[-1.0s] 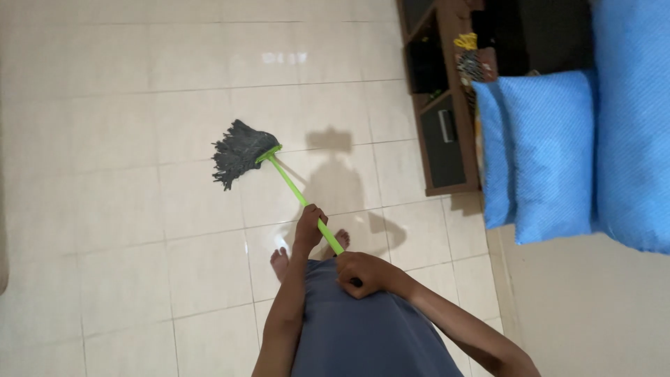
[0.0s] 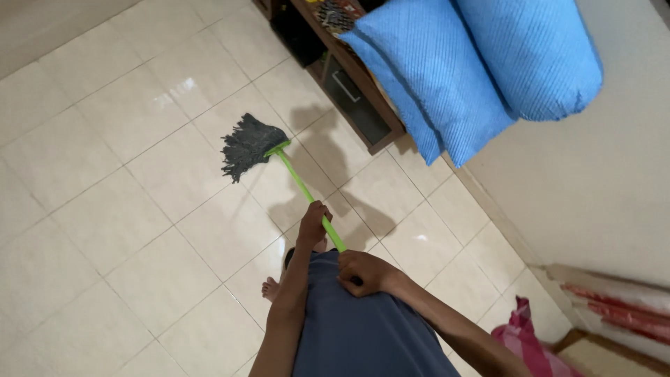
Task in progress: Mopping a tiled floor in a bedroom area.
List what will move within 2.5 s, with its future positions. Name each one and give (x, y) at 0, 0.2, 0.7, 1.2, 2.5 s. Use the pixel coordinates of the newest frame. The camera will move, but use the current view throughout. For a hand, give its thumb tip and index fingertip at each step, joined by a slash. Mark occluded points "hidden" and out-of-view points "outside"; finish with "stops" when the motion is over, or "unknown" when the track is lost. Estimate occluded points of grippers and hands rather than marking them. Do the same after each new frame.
string mop with green handle and dark gray head: (295, 177) (306, 176) (331, 178) (340, 182) (228, 177)
left hand: (328, 220)/(326, 222) (335, 220)/(332, 222) (349, 224)/(348, 222) (353, 225)/(352, 226) (271, 206)/(268, 207)
right hand: (342, 282)/(359, 285) (343, 285)/(360, 290) (354, 291)/(364, 295) (360, 307)/(362, 293) (278, 267)/(283, 257)

